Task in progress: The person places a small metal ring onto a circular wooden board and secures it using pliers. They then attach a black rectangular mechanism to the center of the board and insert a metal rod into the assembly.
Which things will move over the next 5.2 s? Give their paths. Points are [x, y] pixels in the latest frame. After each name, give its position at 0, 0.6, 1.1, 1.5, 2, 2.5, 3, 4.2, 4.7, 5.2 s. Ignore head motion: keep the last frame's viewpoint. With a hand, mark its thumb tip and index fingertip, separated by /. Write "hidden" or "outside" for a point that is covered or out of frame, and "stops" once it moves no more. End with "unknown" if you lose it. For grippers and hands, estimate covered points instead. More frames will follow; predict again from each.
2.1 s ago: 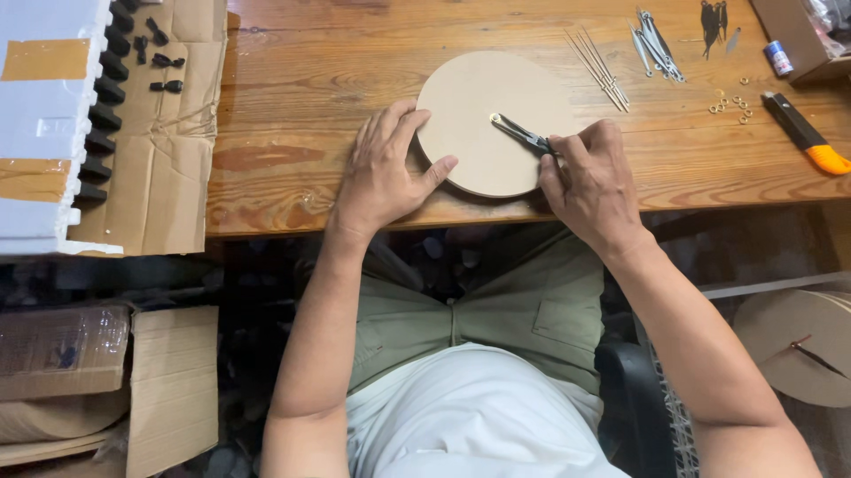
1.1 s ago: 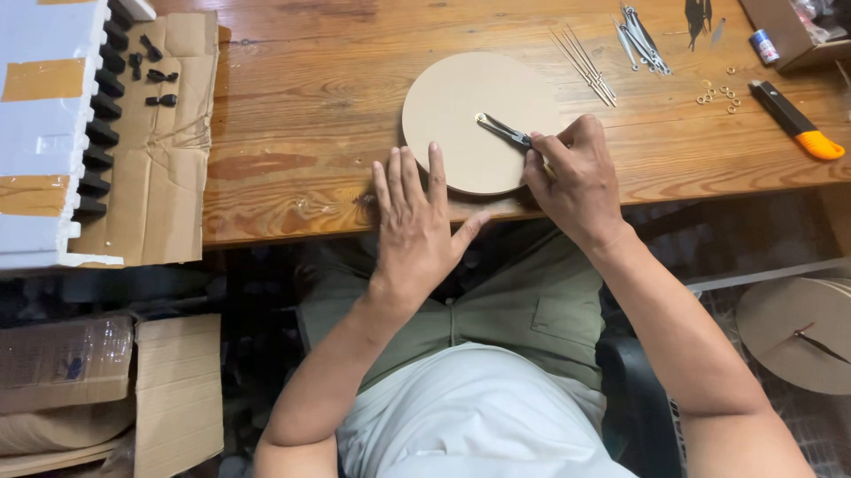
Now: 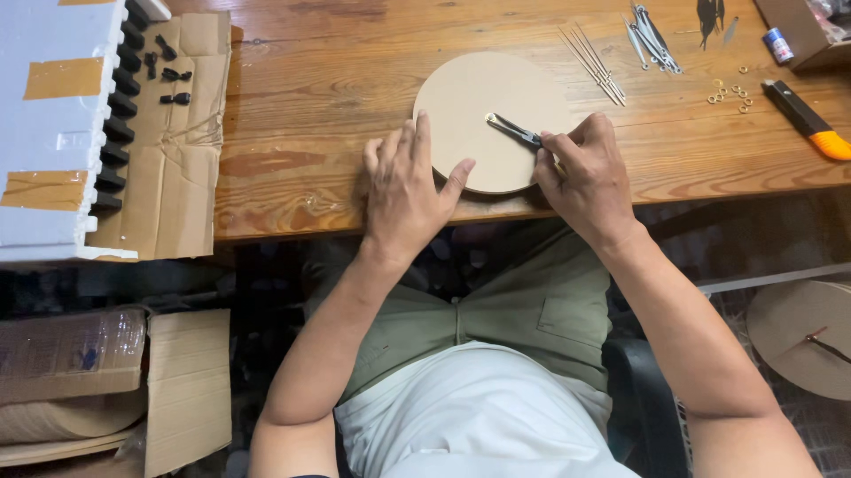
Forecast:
left hand: [476, 165]/[422, 113] [488, 190]/[438, 143] [511, 191]/[476, 134] [533, 187]/[508, 126] [530, 201]/[509, 124] [533, 200]/[509, 121] [532, 199]/[509, 121] [519, 195]/[431, 99] [532, 221]/[447, 133] [487, 200]/[418, 94]
right hand: [546, 152]/[545, 148] [539, 152]/[569, 143] [544, 150]/[576, 157] [541, 148]/[569, 161] [546, 150]/[571, 160] [550, 148]/[562, 144] [542, 146]/[540, 122] stops

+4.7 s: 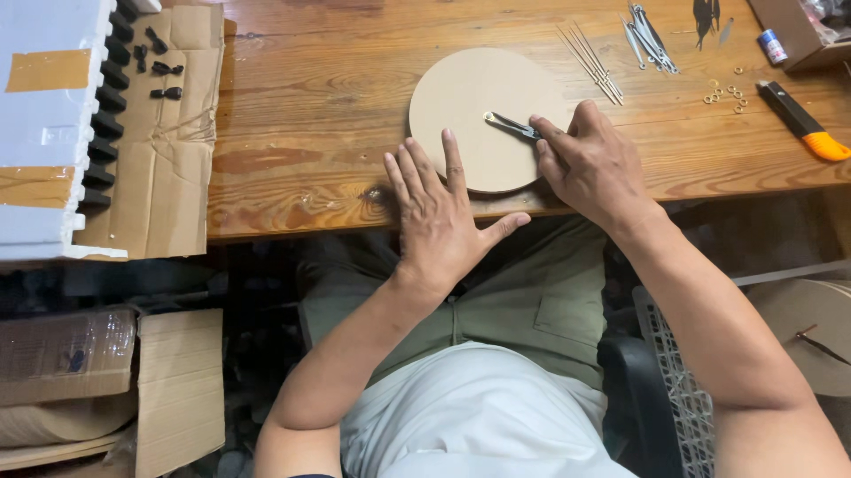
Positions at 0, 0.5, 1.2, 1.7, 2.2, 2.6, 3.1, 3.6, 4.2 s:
left hand: [530, 219]/[446, 130] [485, 197]/[417, 90] [507, 199]/[426, 107] [509, 198]/[429, 108] [510, 200]/[431, 110] [510, 199]/[431, 109] [513, 200]/[431, 110] [504, 190]/[435, 113] [499, 200]/[427, 78]

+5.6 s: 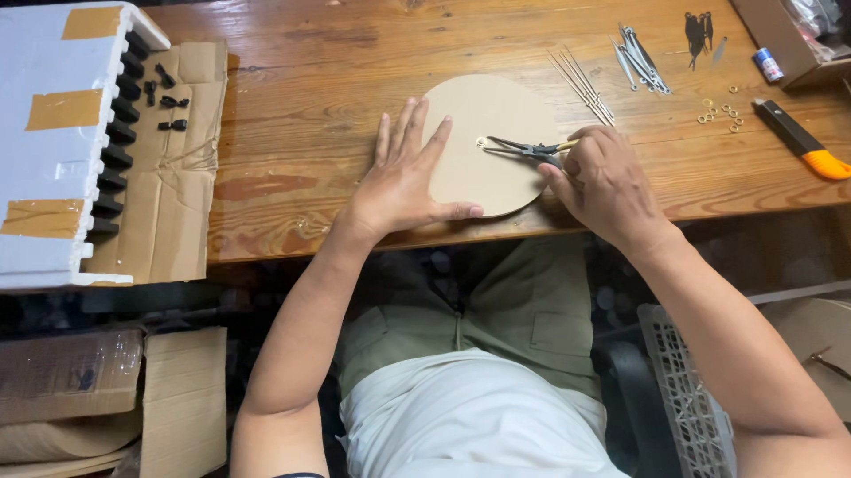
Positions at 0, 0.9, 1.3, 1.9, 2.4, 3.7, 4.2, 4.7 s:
left hand: [487, 220]/[450, 124] [479, 151]/[480, 144] [484, 146]/[486, 142] [479, 137]/[483, 139] [484, 142]/[483, 140] [483, 143]/[483, 139] [482, 145]/[484, 139] [460, 224]/[427, 109]
right hand: [547, 168]/[577, 173] [540, 165]/[567, 172] [536, 170]/[530, 127] [539, 167]/[563, 161] [538, 165]/[565, 159] [535, 164]/[563, 168] [537, 171]/[514, 145] [536, 167]/[517, 146]

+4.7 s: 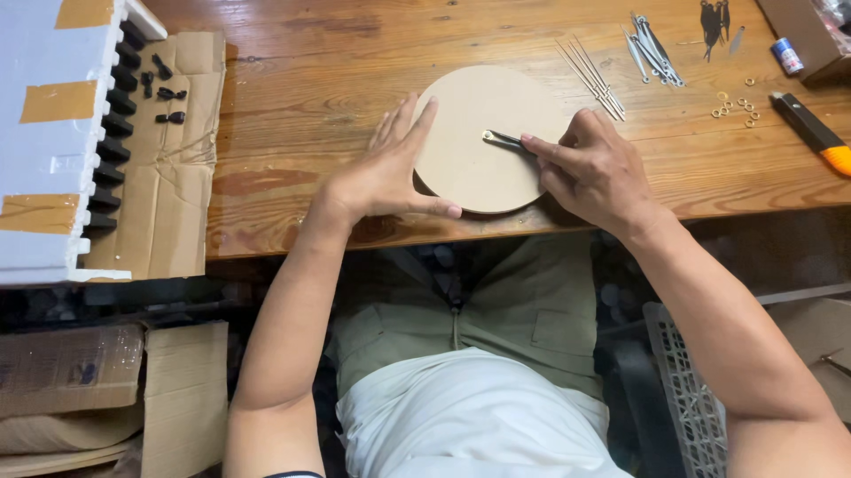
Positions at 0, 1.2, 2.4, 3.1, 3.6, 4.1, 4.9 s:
round wooden clock board: [487, 139] [485, 139] [492, 138] [491, 139] [493, 137] [492, 138] [479, 113]
yellow-handled needle-nose pliers: [536, 149] [531, 156] [554, 143] [690, 141] [808, 159] [789, 132] [781, 146]
left hand: [465, 223]/[432, 103] [512, 222]/[423, 124] [495, 220]/[430, 118] [490, 217]/[434, 125] [492, 216]/[436, 126] [490, 217]/[433, 125] [426, 146]/[363, 102]
right hand: [543, 164]/[525, 142] [542, 172]/[527, 147] [548, 149]/[582, 160] [699, 144]/[725, 165] [809, 157]/[836, 181] [781, 140]/[820, 145] [552, 115]/[564, 90]

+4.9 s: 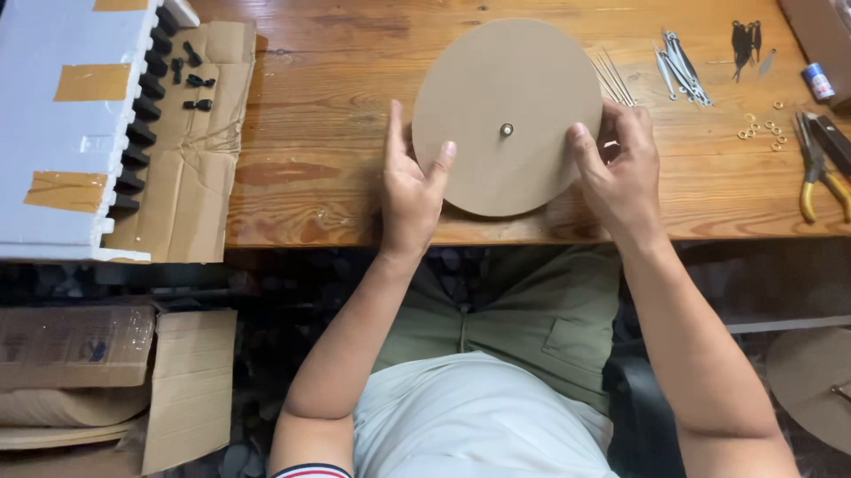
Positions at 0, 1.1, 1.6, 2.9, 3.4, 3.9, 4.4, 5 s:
round wooden clock board: [507, 119] [502, 129] [486, 130] [497, 148] [488, 146] [504, 137] [521, 146] [488, 120]
left hand: [451, 149]/[391, 101] [435, 142]/[410, 120] [402, 154]/[442, 142] [414, 161]/[436, 134] [448, 210]/[455, 161] [476, 217]/[483, 162] [484, 224]/[493, 167] [421, 186]/[432, 169]
right hand: [579, 127]/[593, 103] [562, 135]/[594, 113] [572, 171]/[555, 166] [512, 185]/[530, 111] [509, 185]/[508, 140] [510, 190]/[524, 142] [509, 178]/[590, 120] [594, 142]/[633, 103]

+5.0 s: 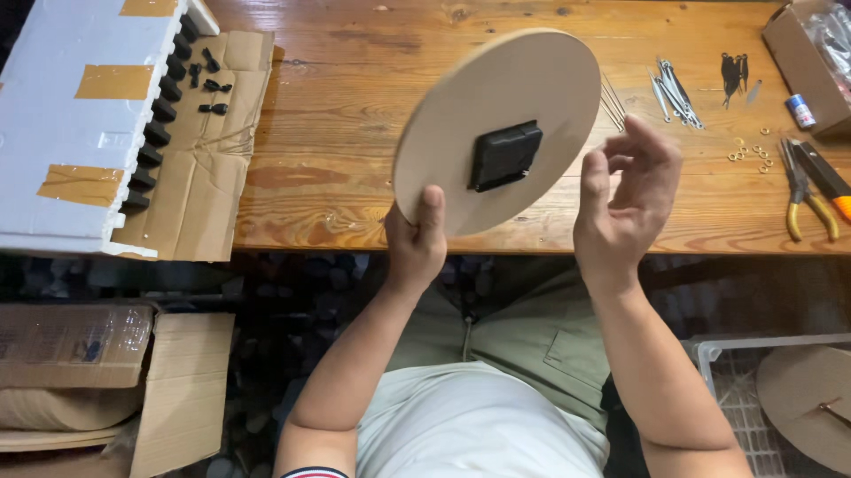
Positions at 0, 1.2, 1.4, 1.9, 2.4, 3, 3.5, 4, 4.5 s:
left hand: [430, 193]/[441, 178] [393, 155]/[408, 179] [391, 154]/[410, 178] [401, 137]/[415, 162] [410, 135]/[419, 156] [410, 132]/[412, 133] [410, 151]/[416, 119] [409, 139]/[405, 114] [427, 137]/[416, 109]
right hand: [598, 155]/[634, 120] [580, 149]/[575, 143] [582, 148]/[575, 143] [585, 143]/[575, 137] [586, 142]/[579, 133] [591, 142]/[583, 130] [589, 143]/[592, 114] [594, 150]/[592, 115] [576, 146]/[580, 110]

